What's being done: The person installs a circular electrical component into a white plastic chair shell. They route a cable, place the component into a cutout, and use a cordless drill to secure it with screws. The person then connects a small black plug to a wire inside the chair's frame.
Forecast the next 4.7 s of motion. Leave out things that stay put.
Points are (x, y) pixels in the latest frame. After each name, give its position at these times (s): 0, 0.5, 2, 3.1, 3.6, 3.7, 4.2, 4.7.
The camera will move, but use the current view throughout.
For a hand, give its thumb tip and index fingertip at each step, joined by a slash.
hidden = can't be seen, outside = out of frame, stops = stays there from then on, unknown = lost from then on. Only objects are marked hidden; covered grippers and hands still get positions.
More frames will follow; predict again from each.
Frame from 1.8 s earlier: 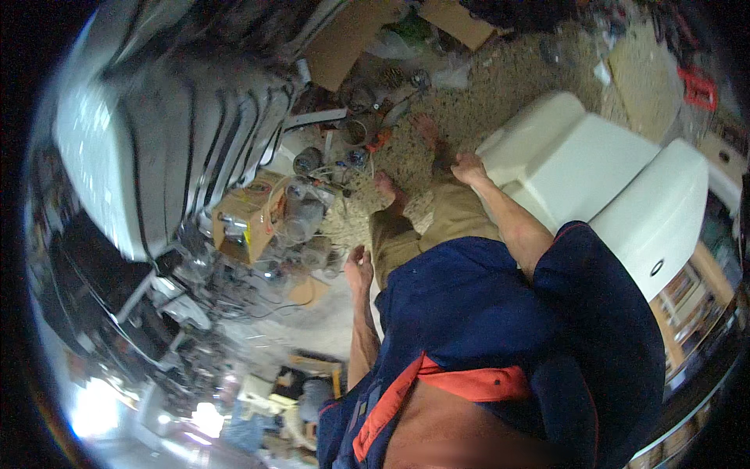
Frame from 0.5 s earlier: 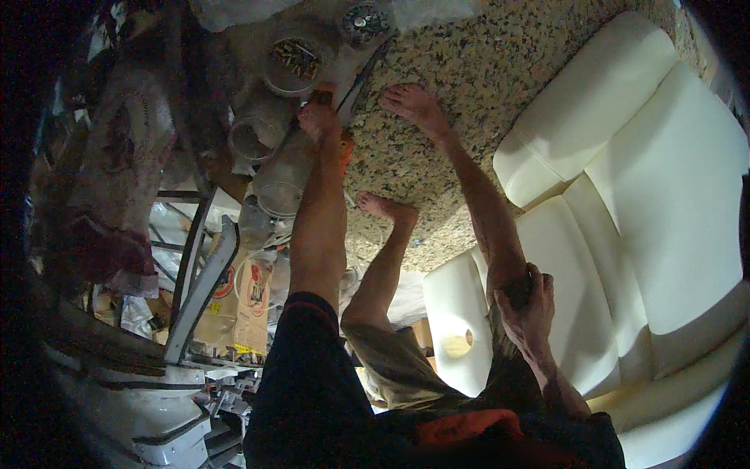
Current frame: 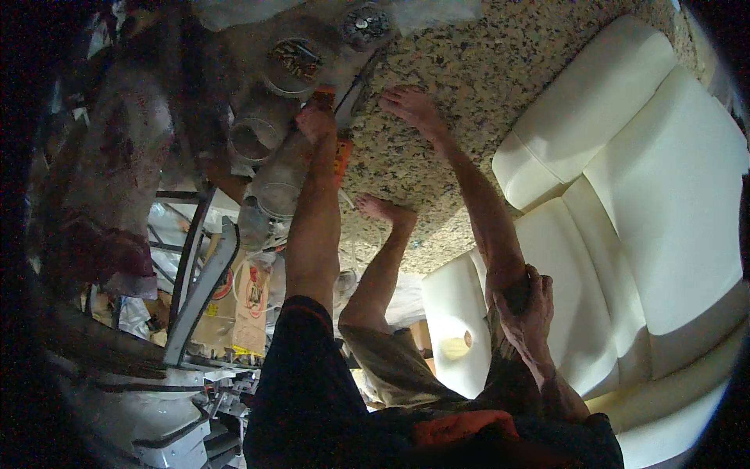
left hand: (323, 106)/(318, 109) (329, 109)/(323, 110) (314, 105)/(319, 106) (324, 103)/(314, 107) (341, 132)/(345, 133) (369, 175)/(380, 174) outside/(434, 450) outside
right hand: (500, 297)/(530, 266) (499, 298)/(530, 267) (506, 293)/(535, 261) (507, 294)/(537, 262) (489, 279)/(519, 252) (484, 278)/(512, 250) outside outside

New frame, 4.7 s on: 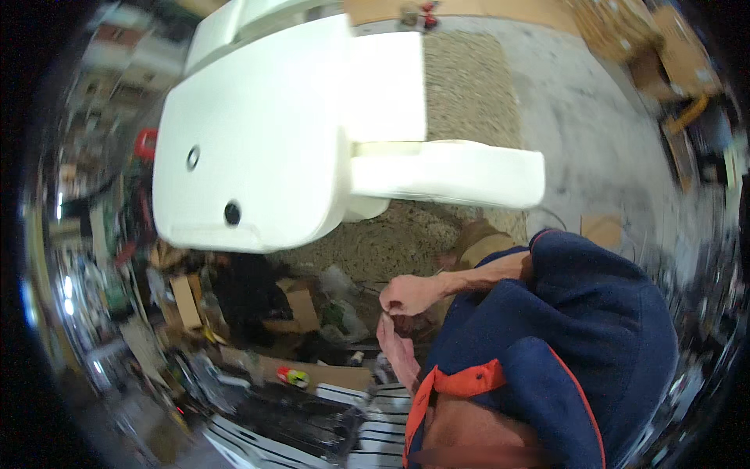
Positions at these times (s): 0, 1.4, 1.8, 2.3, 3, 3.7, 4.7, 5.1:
red cordless drill: (430, 15) (430, 15) (430, 15) (430, 15) (430, 15) outside outside outside
small metal screws: hidden (633, 174) (626, 128) hidden hidden hidden hidden hidden
left hand: (384, 315)/(391, 308) (628, 171)/(630, 172) (625, 125)/(624, 129) (540, 10)/(537, 9) outside outside outside (507, 30)/(504, 29)
right hand: (394, 313)/(393, 311) (637, 179)/(635, 178) (630, 131)/(630, 131) (555, 3)/(555, 4) (449, 12)/(453, 17) outside/(447, 3) outside outside

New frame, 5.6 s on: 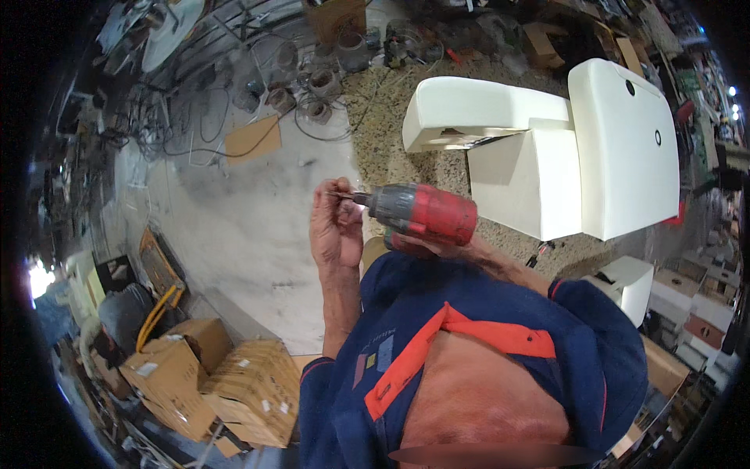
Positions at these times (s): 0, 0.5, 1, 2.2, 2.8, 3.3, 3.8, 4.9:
red cordless drill: (424, 213) (328, 94) outside (575, 32) (615, 63) (638, 77) (642, 81) (643, 84)
small metal screws: (341, 195) (260, 81) outside (596, 21) (617, 77) (623, 90) stops
left hand: (321, 189)/(330, 182) (249, 81)/(261, 80) outside (601, 19)/(600, 22) (620, 79)/(619, 79) (623, 87)/(623, 92) stops
right hand: (398, 240)/(402, 223) (322, 124)/(323, 111) (357, 1)/outside (554, 19)/(564, 28) (599, 52)/(602, 62) (628, 69)/(624, 75) (631, 72)/(629, 80) (633, 72)/(634, 83)

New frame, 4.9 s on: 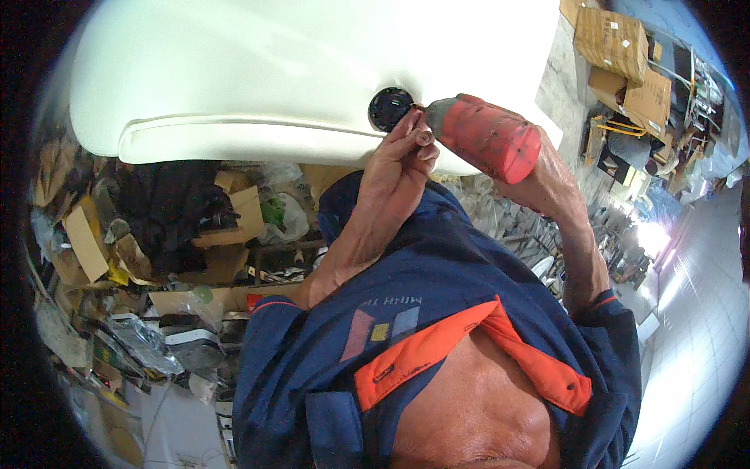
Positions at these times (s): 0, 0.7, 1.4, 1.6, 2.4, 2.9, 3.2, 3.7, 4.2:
red cordless drill: (486, 137) (480, 136) (538, 131) (539, 149) (510, 170) (501, 168) (476, 188) (472, 170) (476, 139)
small metal screws: (415, 107) hidden hidden hidden hidden (401, 116) (394, 126) (402, 104) (398, 97)
left hand: (417, 126)/(420, 109) (414, 127)/(419, 111) (416, 129)/(430, 100) (400, 120)/(407, 87) (371, 105)/(383, 89) (386, 101)/(402, 94) (381, 109)/(392, 107) (387, 102)/(409, 99) (387, 106)/(407, 97)
right hand: (488, 167)/(487, 137) (489, 170)/(484, 133) (522, 166)/(523, 137) (504, 183)/(506, 162) (477, 196)/(482, 175) (471, 199)/(475, 167) (462, 211)/(469, 177) (467, 195)/(469, 162) (469, 177)/(480, 160)

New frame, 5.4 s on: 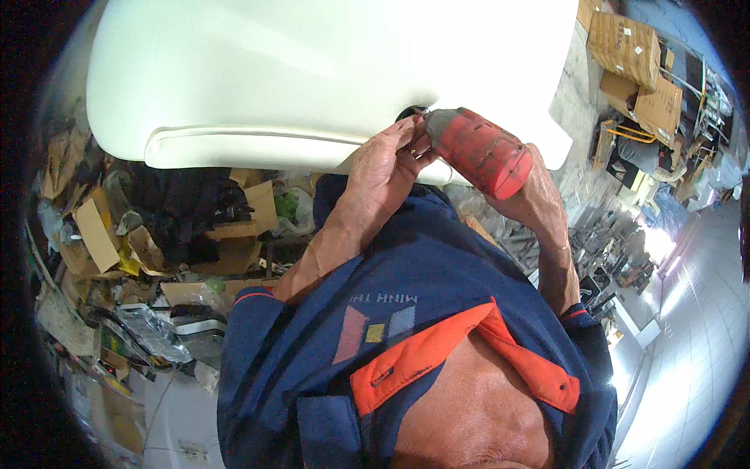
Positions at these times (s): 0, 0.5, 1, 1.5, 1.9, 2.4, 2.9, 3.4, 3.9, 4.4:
red cordless drill: (480, 151) (518, 160) (511, 197) (487, 207) (473, 205) (458, 214) (459, 212) (462, 194) (462, 183) (461, 177)
small metal screws: hidden hidden hidden hidden (395, 150) (394, 162) (408, 148) (407, 138) (406, 139) hidden
left hand: (406, 119)/(425, 113) (427, 122)/(447, 121) (388, 123)/(388, 111) (376, 128)/(384, 113) (384, 139)/(383, 124) (385, 145)/(380, 135) (398, 145)/(416, 141) (397, 144)/(414, 137) stops
right hand: (481, 182)/(479, 156) (505, 196)/(508, 159) (478, 219)/(493, 189) (462, 226)/(470, 200) (455, 229)/(465, 201) (443, 233)/(446, 199) (450, 229)/(455, 192) (455, 217)/(459, 188) (457, 216)/(463, 184) (458, 207)/(456, 167)

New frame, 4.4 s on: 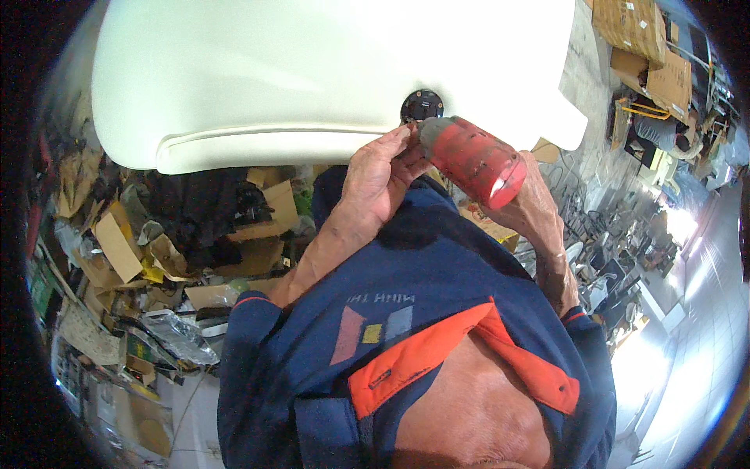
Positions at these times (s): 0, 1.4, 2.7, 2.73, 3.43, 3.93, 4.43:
red cordless drill: (473, 159) (487, 221) (491, 181) (486, 180) (477, 184) (473, 183) (485, 224)
small metal screws: hidden (432, 199) (431, 133) (431, 133) (429, 135) hidden hidden
left hand: (401, 127)/(417, 125) (425, 197)/(431, 192) (422, 137)/(437, 136) (421, 137)/(436, 136) (421, 140)/(436, 142) (418, 136)/(426, 144) (450, 95)/(456, 91)
right hand: (472, 191)/(467, 150) (473, 227)/(482, 207) (475, 199)/(483, 185) (474, 200)/(483, 188) (475, 210)/(485, 185) (482, 199)/(488, 178) (510, 237)/(514, 191)

